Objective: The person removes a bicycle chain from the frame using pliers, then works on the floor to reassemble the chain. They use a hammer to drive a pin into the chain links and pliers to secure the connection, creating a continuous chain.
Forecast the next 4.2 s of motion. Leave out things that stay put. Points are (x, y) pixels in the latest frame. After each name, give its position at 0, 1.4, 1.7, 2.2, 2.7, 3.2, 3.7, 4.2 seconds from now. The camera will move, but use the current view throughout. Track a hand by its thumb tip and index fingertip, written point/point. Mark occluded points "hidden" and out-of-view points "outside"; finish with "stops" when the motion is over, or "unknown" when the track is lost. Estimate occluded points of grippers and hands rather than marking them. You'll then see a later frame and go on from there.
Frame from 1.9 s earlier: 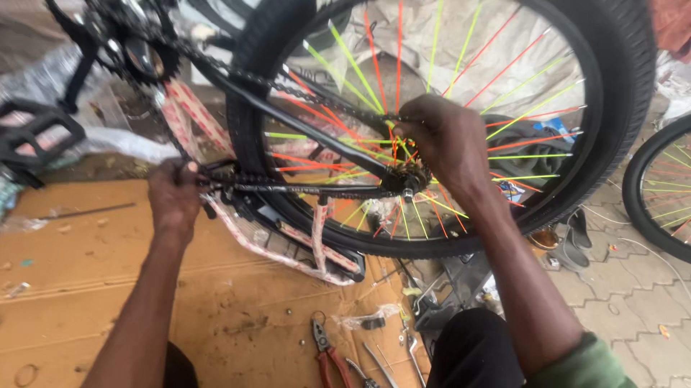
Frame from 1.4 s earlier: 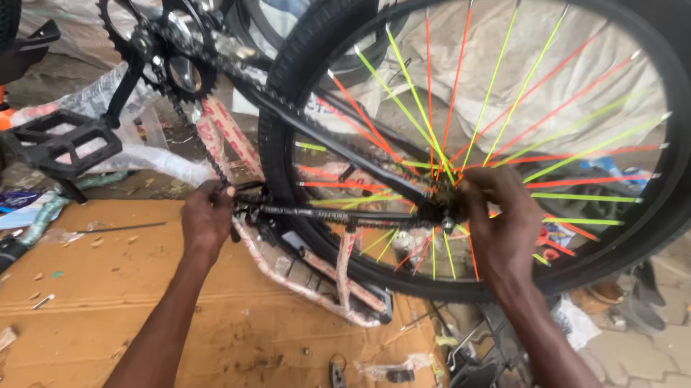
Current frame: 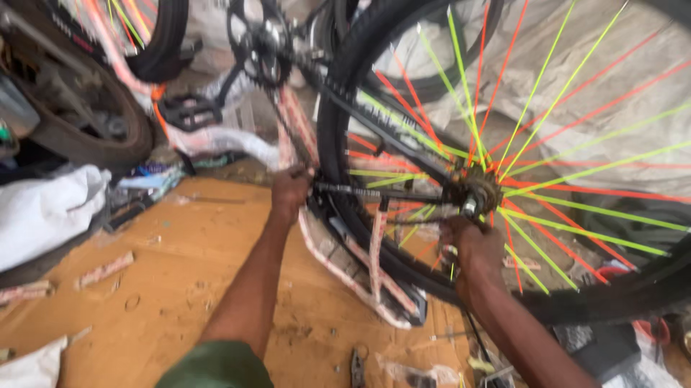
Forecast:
long bicycle chain: (351, 205) (372, 205) (375, 207) (367, 213) (375, 206) (384, 199) (372, 211) (373, 214)
left hand: (320, 156)/(312, 153) (319, 155)/(314, 157) (323, 153)/(322, 154) (307, 143)/(316, 149) (305, 135)/(305, 136) (305, 139)/(304, 139) (305, 141)/(304, 140) (321, 159)/(320, 158)
right hand: (451, 216)/(448, 220) (528, 210)/(540, 201) (534, 208)/(546, 198) (519, 222)/(530, 224) (533, 212)/(544, 206) (549, 197)/(556, 201) (520, 220)/(527, 220) (531, 207)/(534, 212)

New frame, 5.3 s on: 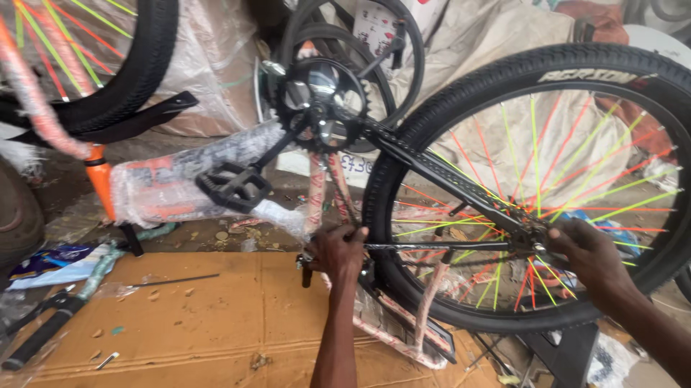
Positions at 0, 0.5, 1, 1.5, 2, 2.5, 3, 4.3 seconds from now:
long bicycle chain: (416, 260) (424, 257) (434, 262) (422, 263) (427, 265) (433, 267) (417, 263) (408, 256)
red-handled pliers: outside outside outside outside outside outside outside (380, 282)
left hand: (367, 222)/(355, 221) (353, 212)/(345, 217) (356, 184)/(346, 186) (357, 218)/(354, 226) (338, 187)/(324, 188) (358, 212)/(354, 214) (346, 211)/(351, 218) (354, 221)/(361, 224)
right hand: (551, 230)/(547, 230) (556, 241)/(551, 247) (548, 249)/(545, 247) (537, 243)/(528, 240) (537, 252)/(539, 251) (543, 252)/(544, 250) outside (392, 278)/(365, 274)

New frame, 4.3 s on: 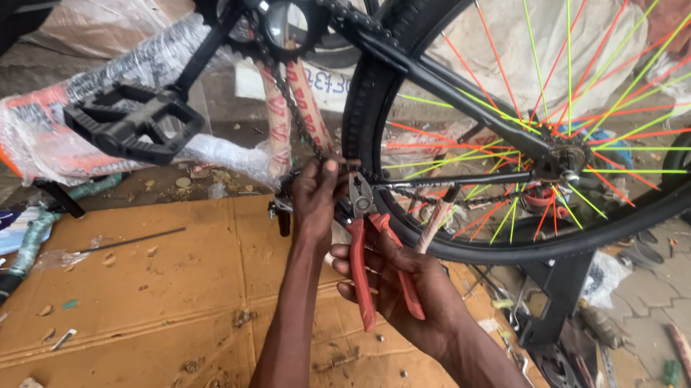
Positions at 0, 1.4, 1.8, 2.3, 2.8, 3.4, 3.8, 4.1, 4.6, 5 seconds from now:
red-handled pliers: (373, 237) (351, 231) (353, 233) (354, 232) (358, 235) (357, 235) (358, 222) (359, 280) (346, 365) (346, 365)
left hand: (333, 155)/(343, 157) (329, 159)/(342, 169) (331, 157)/(342, 167) (330, 156)/(342, 165) (318, 156)/(334, 159) (326, 154)/(339, 161) (329, 155)/(338, 161) (325, 155)/(334, 156) (320, 150)/(332, 151) (317, 142)/(330, 143)
right hand: (387, 229)/(353, 225) (370, 226)/(342, 225) (370, 230)/(342, 230) (373, 229)/(339, 229) (366, 230)/(342, 229) (377, 226)/(348, 225) (359, 240)/(363, 226) (357, 298)/(361, 279) (379, 242)/(373, 228) (338, 193)/(328, 163)

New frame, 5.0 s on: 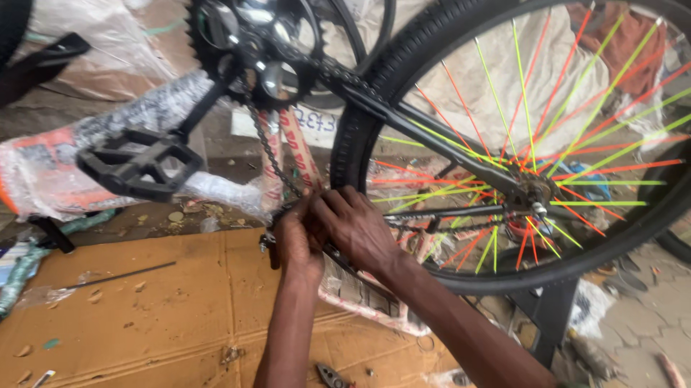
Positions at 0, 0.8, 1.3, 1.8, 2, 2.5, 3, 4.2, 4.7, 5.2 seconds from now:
long bicycle chain: (399, 226) (407, 229) (406, 229) (397, 224) (399, 224) (405, 227) (408, 231) hidden (538, 222) (496, 174)
chain master link: hidden hidden hidden hidden hidden hidden hidden (300, 357) (288, 367) (288, 367)
left hand: (305, 179)/(317, 180) (305, 176)/(317, 181) (307, 183)/(317, 184) (298, 180)/(312, 186) (296, 178)/(310, 182) (313, 189)/(317, 184) (303, 186)/(314, 188) (308, 351)/(303, 348) (299, 345)/(301, 352) (289, 244)/(284, 234)
right hand: (325, 226)/(315, 198) (326, 215)/(329, 197) (331, 225)/(329, 200) (322, 245)/(315, 232) (324, 241)/(320, 230) (330, 203)/(336, 199) (331, 206)/(328, 196) (351, 339)/(346, 331) (379, 334)/(371, 327) (540, 177)/(543, 166)

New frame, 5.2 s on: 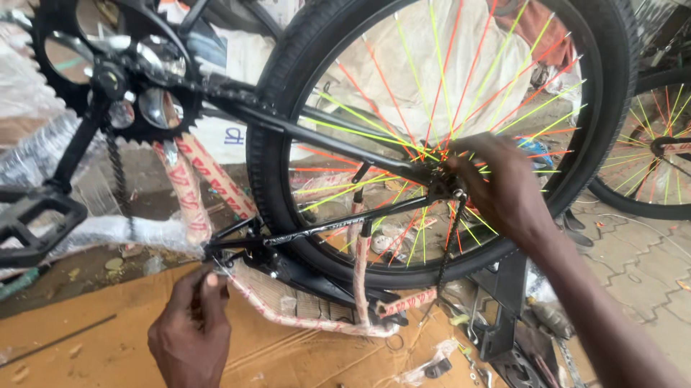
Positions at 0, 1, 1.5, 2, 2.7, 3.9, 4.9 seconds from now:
long bicycle chain: (416, 164) (428, 154) (431, 130) (268, 218) outside outside outside
left hand: (214, 275)/(208, 264) (331, 140)/(308, 133) unknown
right hand: (452, 161)/(454, 150) (494, 146)/(482, 138) (496, 198)/(498, 179) (507, 250)/(500, 235) outside outside outside

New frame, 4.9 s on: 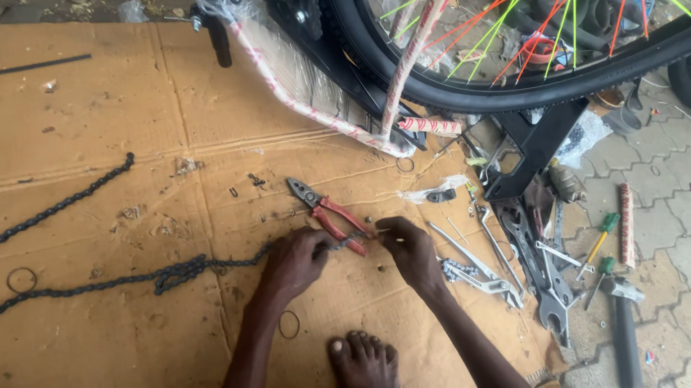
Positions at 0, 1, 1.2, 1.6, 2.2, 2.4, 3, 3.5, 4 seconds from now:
long bicycle chain: (173, 275) (181, 270) (185, 268) (183, 266) (173, 268) (182, 267) stops
red-handled pliers: (329, 214) (459, 194) (457, 202) stops
short piece of chain: (459, 269) (459, 269) (459, 269) (459, 269) (459, 269) (459, 269) (471, 253) (349, 211) (343, 224)
small metal nut: (368, 219) (368, 219) (368, 219) (345, 212) (332, 231) (351, 247) (409, 256) hidden hidden
left hand: (330, 249)/(330, 241) (327, 217)/(326, 209) (326, 213)/(331, 205) (327, 211)/(317, 210) (313, 241)/(320, 235) (313, 251)/(311, 244) (299, 250)/(295, 242) (347, 225)/(355, 220) (327, 215)/(330, 207)
right hand: (385, 239)/(382, 227) (461, 218)/(478, 204) (392, 228)/(391, 210) (348, 213)/(347, 203) (335, 223)/(330, 223) (357, 248)/(355, 241) (489, 255)/(488, 247) (376, 217)/(368, 222) (379, 233)/(369, 243)

